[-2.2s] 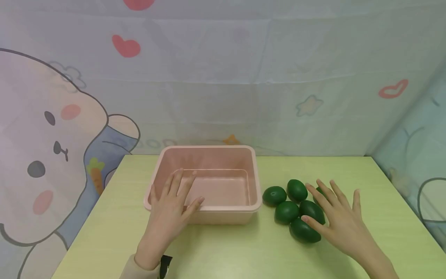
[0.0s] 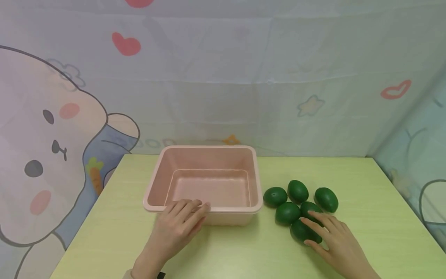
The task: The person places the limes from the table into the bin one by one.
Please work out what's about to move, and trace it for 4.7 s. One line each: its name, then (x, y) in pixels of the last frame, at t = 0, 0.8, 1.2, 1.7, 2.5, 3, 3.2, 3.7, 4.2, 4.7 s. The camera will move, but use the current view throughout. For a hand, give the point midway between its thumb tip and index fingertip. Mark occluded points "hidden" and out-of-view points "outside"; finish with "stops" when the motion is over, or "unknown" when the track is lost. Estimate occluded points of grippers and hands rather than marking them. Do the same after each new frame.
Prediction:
green lime: (305, 231) (305, 231) (305, 231) (305, 231) (306, 233) (306, 233) (308, 232) (312, 227) (313, 224) (314, 215)
right hand: (296, 225) (296, 227) (296, 227) (296, 228) (297, 229) (298, 229) (296, 227) (302, 223) (304, 219) (303, 211)

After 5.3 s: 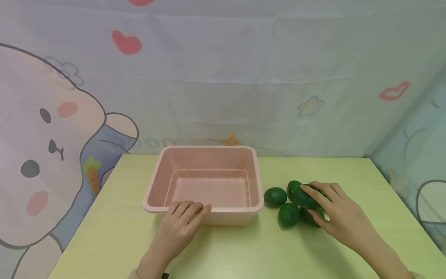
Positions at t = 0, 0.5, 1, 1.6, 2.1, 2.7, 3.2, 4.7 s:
green lime: (306, 196) (295, 180) (282, 168) (268, 162) (257, 160) (241, 156) (230, 154) (211, 167)
right hand: (299, 195) (287, 178) (274, 170) (262, 162) (250, 160) (235, 157) (224, 155) (208, 167)

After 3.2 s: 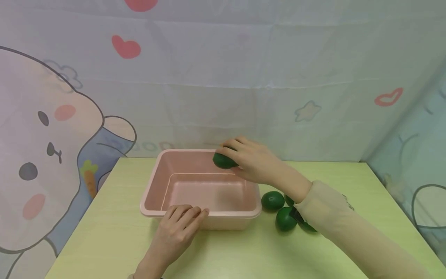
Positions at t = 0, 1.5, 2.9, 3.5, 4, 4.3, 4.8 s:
green lime: (226, 158) (208, 170) (223, 200) stops
right hand: (222, 159) (206, 170) (212, 170) (218, 168) (224, 167) (227, 167) (233, 168)

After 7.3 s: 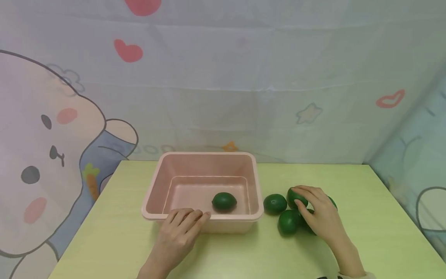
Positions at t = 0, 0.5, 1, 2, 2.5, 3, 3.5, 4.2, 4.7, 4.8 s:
green lime: (328, 205) (328, 205) (328, 205) (328, 205) (324, 206) (325, 207) (328, 206) (331, 201) (331, 195) (331, 194)
right hand: (288, 193) (304, 193) (311, 193) (312, 194) (311, 195) (313, 195) (316, 195) (319, 190) (318, 186) (317, 185)

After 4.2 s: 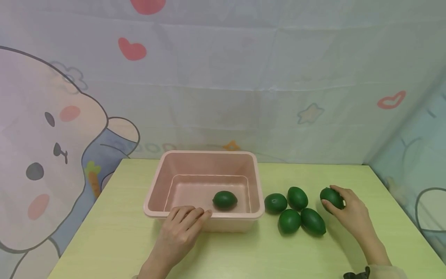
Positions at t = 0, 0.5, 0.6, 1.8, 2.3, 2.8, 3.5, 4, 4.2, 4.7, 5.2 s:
green lime: (332, 200) (331, 194) (331, 194) (316, 181) (310, 176) (308, 167) (293, 156) (275, 153) (269, 152) (252, 150) (234, 154)
right hand: (319, 190) (318, 186) (317, 185) (304, 175) (298, 170) (296, 164) (281, 155) (263, 151) (257, 150) (241, 150) (225, 152)

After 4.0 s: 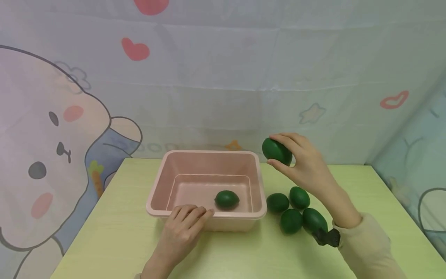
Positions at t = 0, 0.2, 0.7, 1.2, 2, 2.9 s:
green lime: (277, 152) (272, 151) (255, 150) (237, 154) (213, 155) (203, 172)
right hand: (266, 151) (260, 150) (243, 149) (227, 152) (206, 156) (199, 174)

